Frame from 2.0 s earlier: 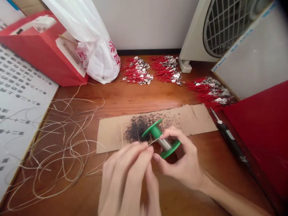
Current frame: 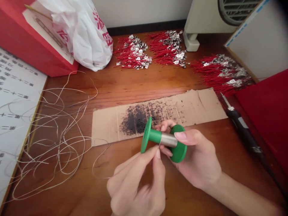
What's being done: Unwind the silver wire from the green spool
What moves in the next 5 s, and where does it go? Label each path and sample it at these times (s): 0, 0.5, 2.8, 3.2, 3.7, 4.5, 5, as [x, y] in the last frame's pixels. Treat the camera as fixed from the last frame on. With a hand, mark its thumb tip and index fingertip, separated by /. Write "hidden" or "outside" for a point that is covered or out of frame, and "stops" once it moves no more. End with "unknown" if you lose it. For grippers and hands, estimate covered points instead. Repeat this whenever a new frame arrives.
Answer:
green solder spool: [163, 139] [168, 141] [180, 144] [177, 147] [182, 144] [194, 136] [192, 137]
silver solder wire: [61, 142] [62, 141] [68, 145] [67, 145] [68, 145] [73, 143] [71, 143]
left hand: [154, 156]/[156, 149] [155, 152]/[162, 156] [175, 168]/[176, 153] [169, 173]/[174, 154] [175, 180]/[178, 159] [181, 166]/[186, 152] [171, 168]/[180, 164]
right hand: [177, 136]/[167, 133] [184, 130]/[170, 133] [186, 133]/[177, 140] [182, 132]/[177, 148] [184, 123]/[186, 138] [187, 111]/[195, 129] [183, 118]/[189, 128]

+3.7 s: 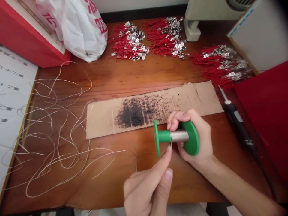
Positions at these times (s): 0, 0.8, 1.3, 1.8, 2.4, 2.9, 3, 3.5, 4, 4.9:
green solder spool: [176, 137] [188, 129] [186, 130] [183, 129] [182, 131] [169, 129] [168, 131] [171, 119] [162, 124] [155, 137]
silver solder wire: [61, 137] [68, 135] [66, 136] [65, 137] [64, 137] [52, 143] [51, 144] [46, 143] [49, 141] [47, 143]
left hand: [167, 170]/[171, 151] [174, 158]/[180, 145] [164, 159]/[173, 156] [164, 167]/[178, 168] [165, 162]/[168, 185] [150, 158]/[154, 182] [149, 158]/[153, 184] [142, 160]/[155, 154] [139, 166]/[140, 152] [141, 154]/[144, 149]
right hand: [179, 116]/[179, 131] [182, 103]/[190, 123] [178, 111]/[184, 121] [178, 114]/[184, 118] [176, 108]/[182, 124] [167, 154]/[163, 123] [165, 148]/[163, 127] [165, 131]/[169, 117] [157, 138]/[165, 123] [155, 150]/[152, 133]

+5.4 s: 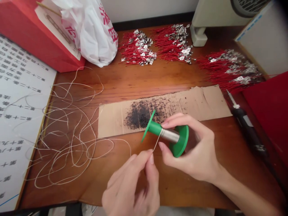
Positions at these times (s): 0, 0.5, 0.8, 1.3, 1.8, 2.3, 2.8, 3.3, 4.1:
green solder spool: [165, 133] [168, 132] [168, 131] [168, 132] [168, 131] [167, 129] [167, 130] [170, 129] [174, 129]
silver solder wire: [72, 136] [73, 136] [73, 137] [75, 136] [74, 136] [76, 136] [76, 137] [78, 137] [78, 135]
left hand: [157, 156]/[149, 146] [157, 155]/[160, 139] [159, 156]/[161, 141] [158, 157]/[160, 141] [157, 161]/[159, 138] [160, 157]/[166, 145] [154, 157]/[158, 153] [165, 160]/[162, 133] [161, 165]/[164, 141]
right hand: [162, 145]/[165, 130] [162, 143]/[167, 128] [160, 144]/[167, 127] [159, 147]/[169, 128] [160, 146]/[169, 129] [168, 136]/[169, 126] [170, 135]/[171, 130] [179, 126]/[177, 127] [182, 125]/[182, 128]

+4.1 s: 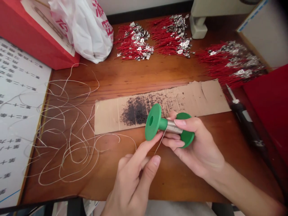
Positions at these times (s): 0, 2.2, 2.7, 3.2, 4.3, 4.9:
green solder spool: [168, 126] [162, 137] [168, 140] [168, 140] [171, 130] [174, 125]
silver solder wire: [70, 133] [70, 125] [68, 128] [67, 129] [68, 131] [69, 131]
left hand: [156, 162]/[159, 138] [136, 155]/[142, 147] unknown
right hand: [175, 121]/[177, 124] [162, 149]/[159, 133] [165, 150]/[166, 134] [167, 150]/[167, 135] [167, 137]/[172, 127] [175, 129]/[178, 124]

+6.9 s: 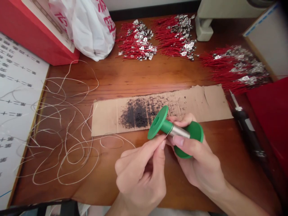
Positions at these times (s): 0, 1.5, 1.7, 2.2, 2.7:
green solder spool: [174, 130] [175, 140] [174, 137] [170, 139] [166, 138]
left hand: [159, 145]/[167, 140] [156, 160]/[162, 158] [156, 157]/[164, 154] [157, 157]/[169, 155] [150, 156]/[155, 148]
right hand: [175, 137]/[181, 132] [171, 151]/[183, 139] [177, 147]/[180, 133] [179, 136]/[180, 134] [175, 135]/[174, 133]

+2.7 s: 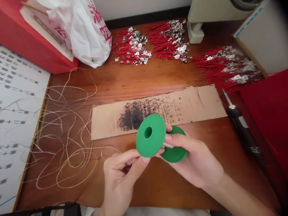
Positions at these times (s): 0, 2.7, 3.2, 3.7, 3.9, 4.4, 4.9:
green solder spool: [160, 139] [153, 152] [156, 154] [163, 151] [161, 146] [163, 144] [170, 136]
silver solder wire: [68, 136] hidden hidden [62, 145] [65, 144] [69, 143] [71, 141]
right hand: [165, 136]/[169, 134] [155, 160]/[165, 155] [153, 155]/[166, 152] [163, 143]/[173, 146] [162, 136]/[174, 138] [164, 133]/[169, 138] [172, 125]/[174, 136]

